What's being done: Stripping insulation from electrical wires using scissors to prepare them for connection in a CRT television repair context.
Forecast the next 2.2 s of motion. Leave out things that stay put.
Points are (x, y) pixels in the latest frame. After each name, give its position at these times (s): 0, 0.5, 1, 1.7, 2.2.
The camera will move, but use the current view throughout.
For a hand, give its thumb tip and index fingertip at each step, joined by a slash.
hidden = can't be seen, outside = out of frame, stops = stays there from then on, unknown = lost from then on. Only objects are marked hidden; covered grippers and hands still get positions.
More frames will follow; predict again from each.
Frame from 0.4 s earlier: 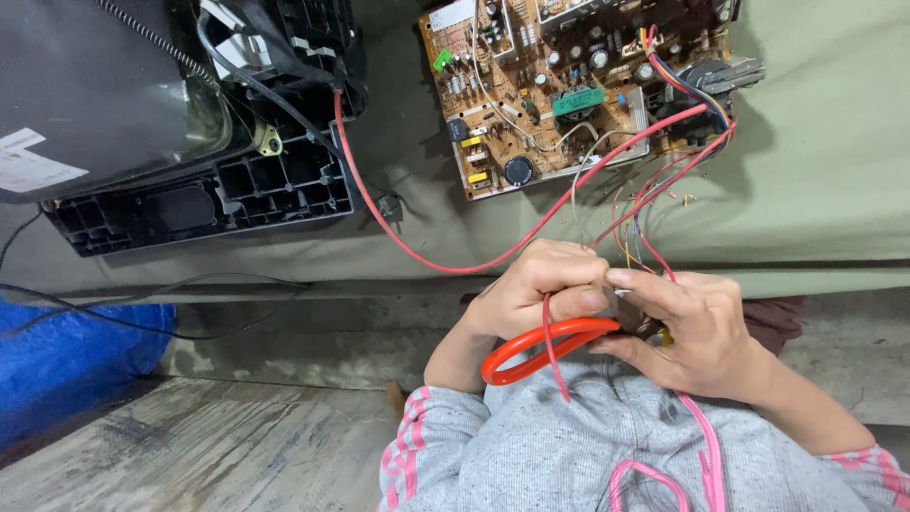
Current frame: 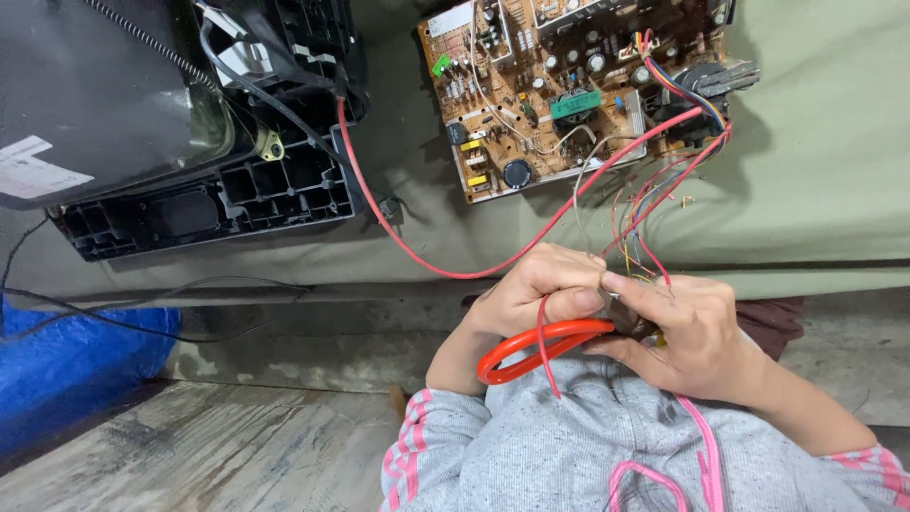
left hand: (597, 297)/(571, 309) (602, 299)/(564, 305) (590, 285)/(580, 296) (609, 307)/(605, 320) (616, 305)/(614, 316)
right hand: (590, 346)/(614, 278) (589, 347)/(609, 283) (599, 359)/(628, 253) (595, 355)/(613, 265) (600, 338)/(601, 272)

